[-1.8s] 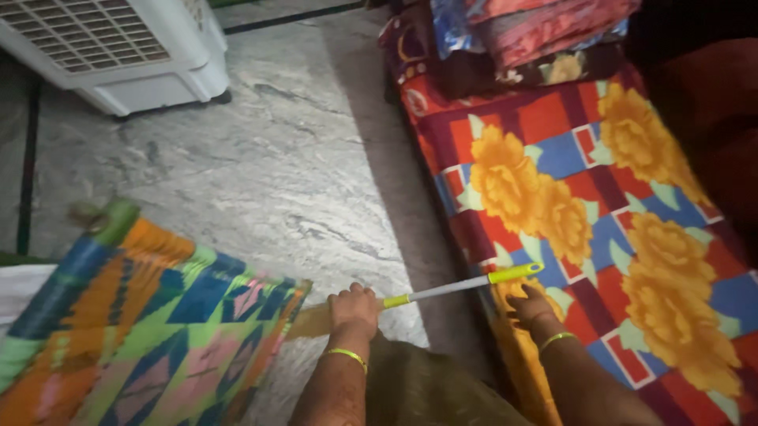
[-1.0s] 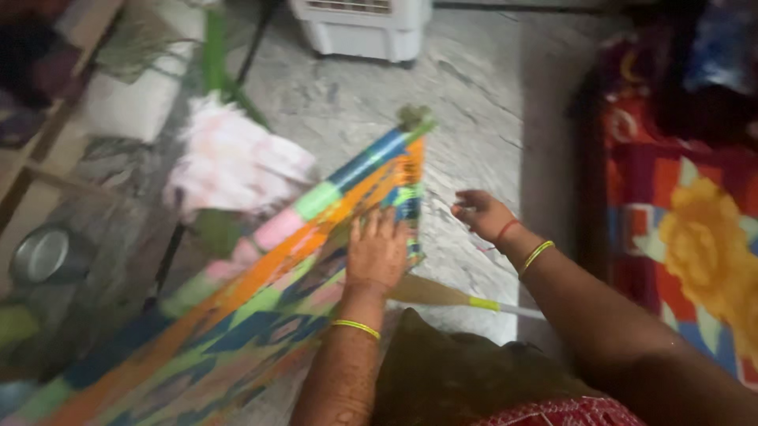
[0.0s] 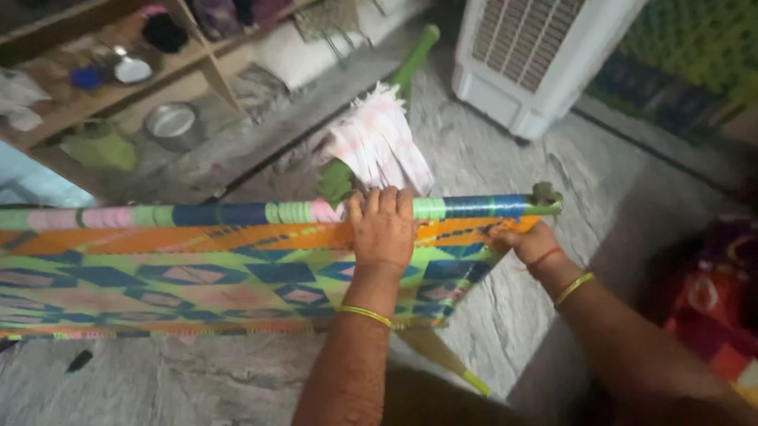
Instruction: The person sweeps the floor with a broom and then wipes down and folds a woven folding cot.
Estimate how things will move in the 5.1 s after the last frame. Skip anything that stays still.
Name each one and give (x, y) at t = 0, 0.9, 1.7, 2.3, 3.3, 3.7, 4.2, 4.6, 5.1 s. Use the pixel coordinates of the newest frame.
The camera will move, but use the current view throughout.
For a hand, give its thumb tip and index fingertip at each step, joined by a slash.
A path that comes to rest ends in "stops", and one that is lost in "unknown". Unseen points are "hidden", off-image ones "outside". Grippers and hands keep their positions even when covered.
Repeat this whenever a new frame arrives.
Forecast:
colourful woven folding cot: (231, 270) (258, 260) (163, 350) outside outside outside outside outside outside
white and pink checked cloth: (377, 144) (413, 142) (314, 256) (249, 303) outside outside outside outside outside
left hand: (421, 217)/(407, 192) (428, 207)/(427, 193) (260, 401)/(245, 385) outside outside outside outside outside outside
right hand: (496, 229)/(493, 220) (512, 252)/(510, 242) (360, 421)/(364, 408) outside outside outside outside outside outside

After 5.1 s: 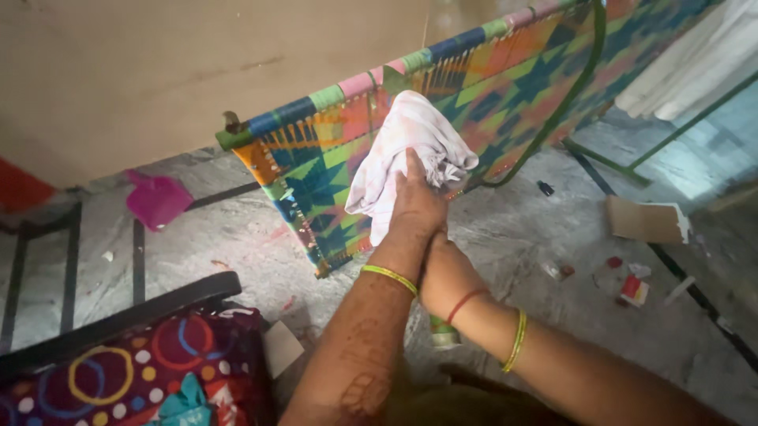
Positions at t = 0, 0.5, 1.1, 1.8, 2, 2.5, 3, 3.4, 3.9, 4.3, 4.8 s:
colourful woven folding cot: (521, 101) (542, 83) (543, 24) outside outside outside outside outside outside (495, 0) (481, 21)
white and pink checked cloth: (409, 160) (394, 142) (406, 74) (362, 46) (353, 44) (325, 28) (322, 28) (306, 25) (307, 27) (276, 75) (284, 19)
left hand: (447, 192)/(403, 143) (436, 167)/(444, 142) (415, 102)/(420, 60) (354, 54)/(361, 35) (323, 43)/(316, 29) (308, 21)/(285, 1) (311, 21)/outside (302, 20)/outside (292, 14)/outside outside outside
right hand: (410, 262)/(418, 246) (412, 239)/(403, 221) (382, 168)/(376, 150) (435, 125)/(429, 126) (461, 84)/(465, 87) (502, 11)/(509, 12) (508, 4)/outside (500, 14)/outside (500, 13)/(506, 7) (499, 9)/(500, 13) (483, 41)/(485, 38)

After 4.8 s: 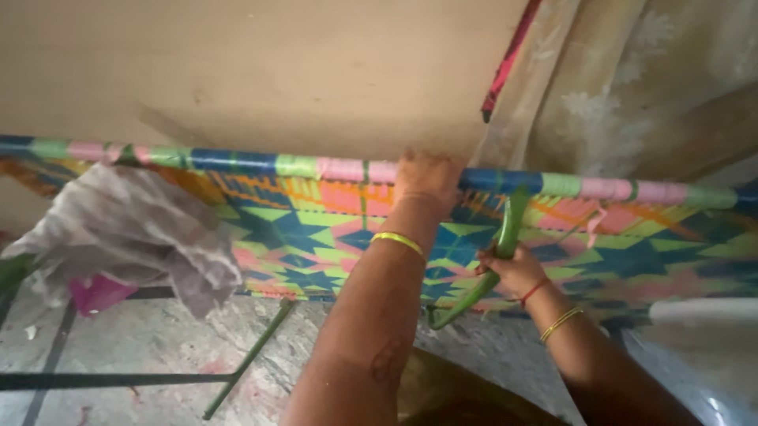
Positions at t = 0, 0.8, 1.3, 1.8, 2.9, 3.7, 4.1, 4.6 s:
colourful woven folding cot: (474, 248) (468, 244) (461, 231) (475, 198) (424, 204) (396, 151) (394, 139) (393, 153)
white and pink checked cloth: (130, 237) (127, 248) (145, 239) (206, 202) (128, 227) (132, 199) (126, 193) (126, 194)
left hand: (460, 199)/(454, 164) (460, 201)/(445, 178) (450, 183)/(433, 168) (458, 149)/(434, 115) (353, 166)/(325, 184) (334, 129)/(353, 124) (334, 115)/(346, 135) (336, 123)/(331, 140)
right hand: (483, 257)/(489, 252) (477, 251)/(489, 266) (471, 239)/(474, 249) (476, 198)/(481, 211) (432, 204)/(436, 211) (414, 115)/(428, 128) (412, 97)/(425, 110) (416, 114)/(426, 129)

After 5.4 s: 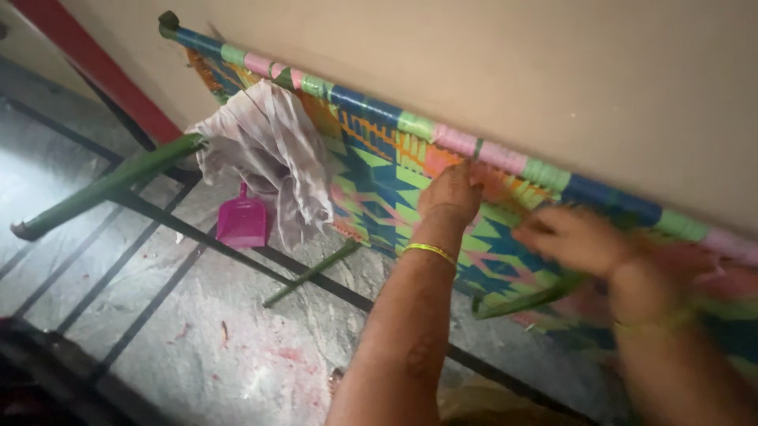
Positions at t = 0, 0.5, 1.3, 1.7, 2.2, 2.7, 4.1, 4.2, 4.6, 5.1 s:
colourful woven folding cot: (533, 254) (521, 219) (485, 189) (486, 183) (496, 177) (490, 189) (548, 251) (549, 249) (561, 244) (604, 243)
white and pink checked cloth: (270, 156) (341, 150) (350, 151) (351, 154) (348, 155) (366, 138) (323, 146) (324, 146) (325, 145) (328, 138)
left hand: (480, 184)/(471, 159) (246, 147)/(237, 127) (263, 157)/(219, 159) (269, 157)/(225, 155) (280, 163)/(237, 168) (327, 203)/(323, 205) (310, 249)/(291, 268) (315, 247)/(295, 272) (309, 242)/(288, 265) (494, 208)/(406, 215)
right hand: (520, 237)/(533, 243) (428, 141)/(439, 96) (415, 103)/(444, 92) (412, 99)/(442, 92) (407, 94)/(436, 87) (406, 90)/(432, 87) (552, 212)/(577, 144) (559, 214)/(583, 144) (591, 197)/(575, 142) (585, 198)/(575, 145)

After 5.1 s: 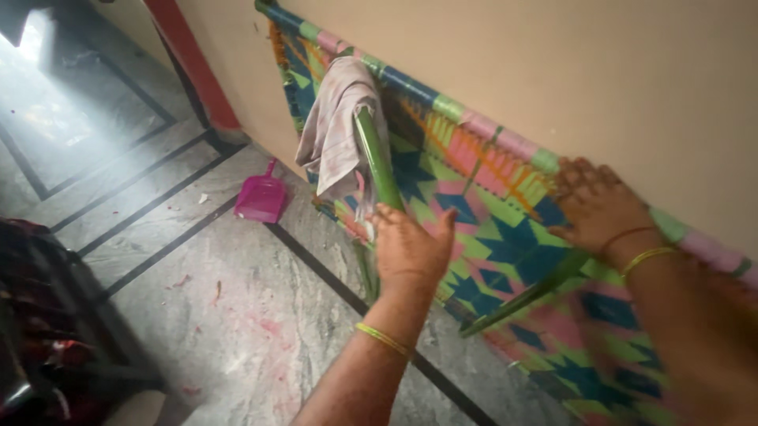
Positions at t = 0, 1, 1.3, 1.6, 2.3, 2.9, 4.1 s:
colourful woven folding cot: (551, 272) (565, 228) (558, 221) (544, 236) (512, 258) (516, 260) (515, 235)
white and pink checked cloth: (341, 128) (371, 121) (368, 121) (368, 121) (344, 129) (342, 127) (360, 133)
left hand: (452, 213)/(376, 201) (598, 211)/(603, 137) (594, 201)/(599, 127) (571, 193)/(566, 149) (535, 195)/(538, 182) (535, 199)/(537, 188) (291, 232)/(299, 198)
right hand: (553, 231)/(555, 180) (547, 235)/(566, 185) (578, 219)/(638, 197) (528, 265)/(540, 276) (471, 308)/(461, 297) (481, 296)/(465, 305) (416, 172)/(426, 142)

